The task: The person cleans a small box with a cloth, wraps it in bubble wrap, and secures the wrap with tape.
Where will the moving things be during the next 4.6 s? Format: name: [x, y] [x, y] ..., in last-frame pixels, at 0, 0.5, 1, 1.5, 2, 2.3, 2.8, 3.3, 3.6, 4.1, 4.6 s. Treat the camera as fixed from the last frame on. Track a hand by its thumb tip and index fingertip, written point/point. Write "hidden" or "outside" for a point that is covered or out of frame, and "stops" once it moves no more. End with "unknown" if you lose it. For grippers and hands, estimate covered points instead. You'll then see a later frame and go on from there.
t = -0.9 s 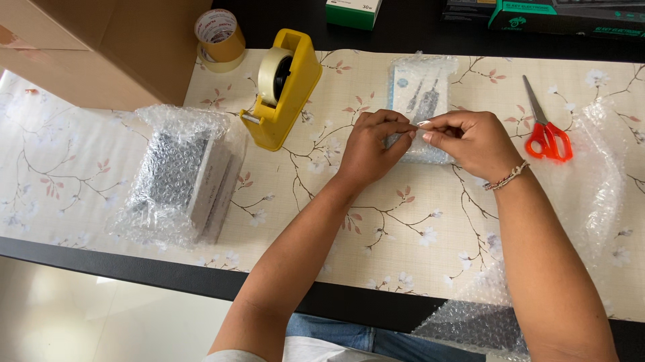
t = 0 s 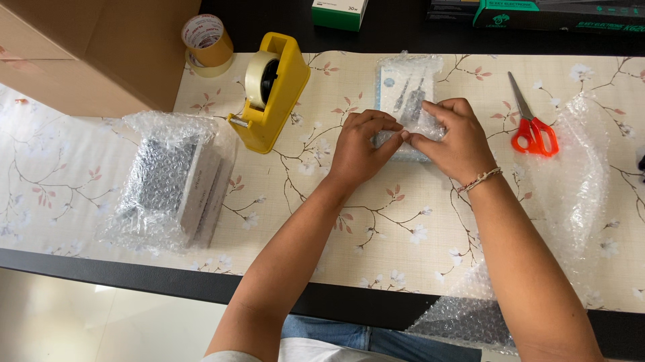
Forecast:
small white and blue box in bubble wrap: [407, 107] [407, 106] [407, 107] [408, 107] [410, 108] [409, 109] [409, 112] [423, 123] [420, 126] [371, 131] [241, 214]
left hand: [403, 133]/[402, 128] [401, 128]/[392, 124] [400, 127]/[397, 124] [405, 130]/[403, 127] [406, 132]/[406, 124] [408, 132]/[407, 123] [401, 132]/[406, 121] [415, 142]/[415, 129] [378, 115]/[378, 103] [408, 185]/[393, 138] [415, 178]/[403, 156]
right hand: [412, 139]/[423, 107] [408, 138]/[416, 118] [414, 137]/[407, 125] [412, 133]/[405, 125] [418, 133]/[417, 111] [437, 114]/[446, 100] [447, 107]/[445, 101] [431, 111]/[434, 112] [435, 117]/[437, 119] [398, 129]/[383, 93] [252, 207]/[263, 198]

